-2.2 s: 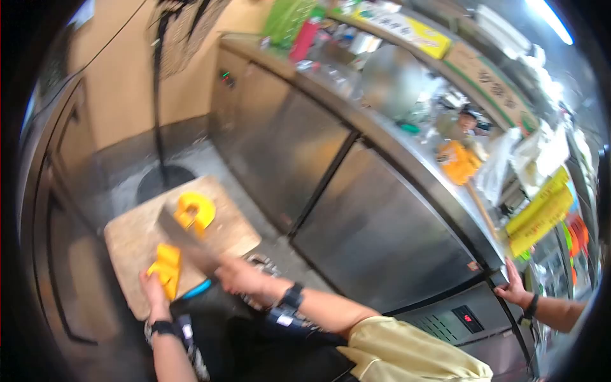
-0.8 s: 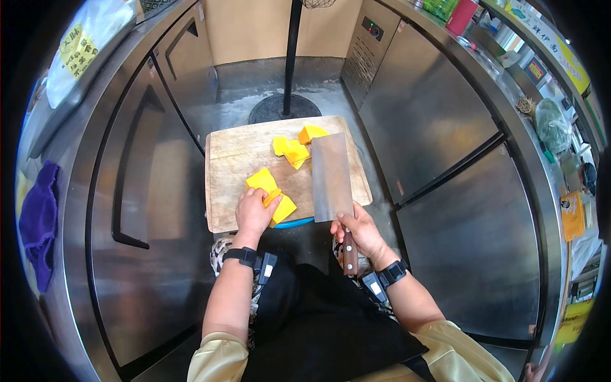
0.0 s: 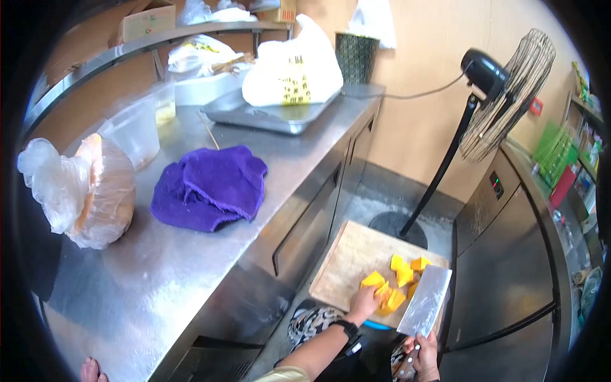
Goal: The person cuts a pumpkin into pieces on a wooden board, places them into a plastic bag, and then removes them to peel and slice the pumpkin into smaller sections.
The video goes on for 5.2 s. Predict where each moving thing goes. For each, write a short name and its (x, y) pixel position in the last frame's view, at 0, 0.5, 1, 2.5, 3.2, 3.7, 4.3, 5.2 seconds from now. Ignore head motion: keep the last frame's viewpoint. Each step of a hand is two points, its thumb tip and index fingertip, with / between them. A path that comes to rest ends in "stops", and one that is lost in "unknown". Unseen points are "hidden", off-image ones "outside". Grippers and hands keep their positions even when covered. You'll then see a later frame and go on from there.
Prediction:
cleaver with wooden handle: (423, 310) (428, 310) (417, 315) (419, 314) (406, 313) (389, 319) stops
wide peeled pumpkin section: (384, 291) (385, 296) (383, 296) (382, 294) (376, 294) (368, 286) stops
left hand: (379, 295)/(376, 291) (377, 297)/(376, 290) (378, 298)/(386, 285) (391, 298)/(393, 295) (378, 303)/(383, 284) (375, 291)/(369, 281) stops
right hand: (418, 333)/(419, 325) (424, 329)/(421, 326) (414, 335)/(411, 331) (413, 337)/(413, 330) (402, 336)/(400, 332) (383, 344)/(384, 344) (382, 342)/(389, 335) (380, 341)/(383, 335)

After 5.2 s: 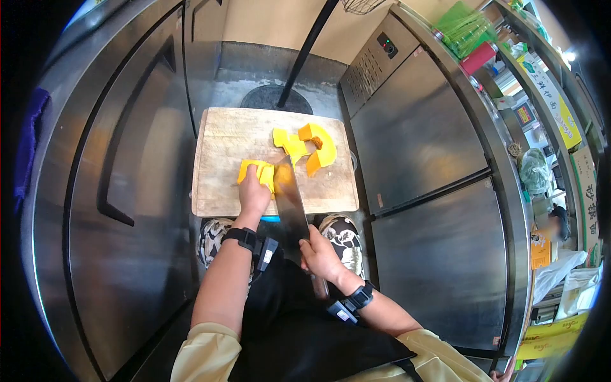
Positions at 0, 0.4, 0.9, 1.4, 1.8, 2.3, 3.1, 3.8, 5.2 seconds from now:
cleaver with wooden handle: (292, 210) (290, 196) (356, 193) (354, 180) (347, 177) (338, 179) (344, 179) stops
wide peeled pumpkin section: (257, 175) (257, 166) (265, 170) (265, 170) (265, 170) (265, 170) (265, 170) (261, 168) (240, 162)
thin pumpkin slice: hidden hidden (230, 160) (218, 163) (222, 165) (226, 170) (266, 143) (283, 138) (283, 138)
left hand: (265, 182)/(257, 168) (264, 172)/(255, 158) (231, 162)/(230, 157) (223, 169)/(219, 162) (230, 173)/(227, 166) (235, 178)/(231, 171) (279, 150)/(274, 142) (252, 163)/(245, 160) (237, 178)/(213, 156)
right hand: (299, 241)/(299, 232) (296, 227)/(296, 216) (354, 208)/(355, 203) (352, 190)/(351, 184) (334, 191)/(330, 186) (324, 188)/(320, 183) (328, 186)/(323, 183) stops

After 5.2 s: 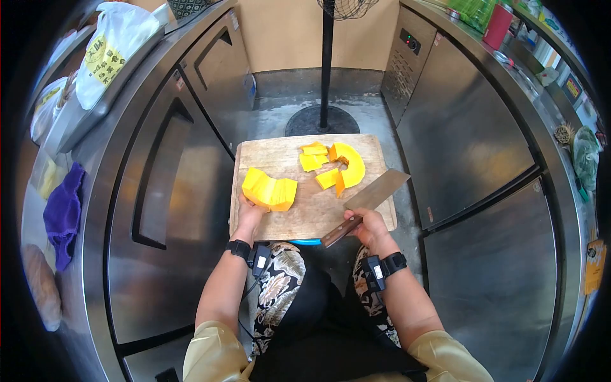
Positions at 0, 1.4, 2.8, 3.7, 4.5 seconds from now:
cleaver with wooden handle: (372, 198) (381, 196) (391, 202) (355, 207) (358, 213)
wide peeled pumpkin section: (269, 191) (263, 167) stops
C-shaped pumpkin section: (350, 166) (346, 165) (325, 202) (311, 206) (302, 208)
left hand: (267, 206)/(245, 187) (340, 193)/(340, 167) (314, 230)/(299, 196) (292, 226)/(286, 205) (292, 214)/(286, 209)
right hand: (354, 209)/(350, 207) (356, 211)/(354, 213) (383, 211)/(386, 205) (359, 235)/(357, 232) (357, 238)/(356, 237)

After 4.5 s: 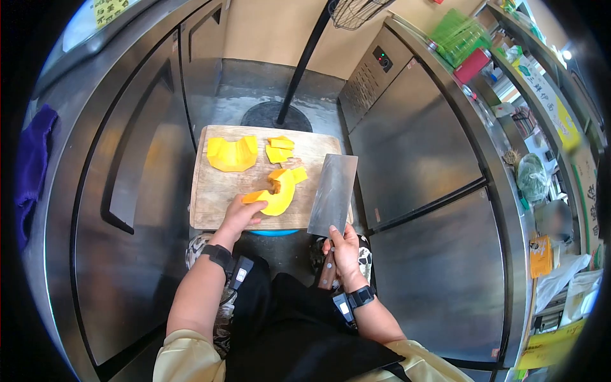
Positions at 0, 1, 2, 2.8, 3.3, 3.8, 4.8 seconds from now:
cleaver with wooden handle: (332, 204) (306, 202) (291, 183) (290, 189) (290, 192) (289, 195) (291, 178)
left hand: (267, 202)/(256, 197) (280, 204)/(274, 176) (286, 214)/(281, 192) (286, 216)/(284, 193) (286, 213)/(283, 192) (285, 214)/(283, 192) (284, 212)/(286, 176)
right hand: (331, 227)/(329, 226) (320, 234)/(322, 229) (330, 210)/(319, 192) unknown

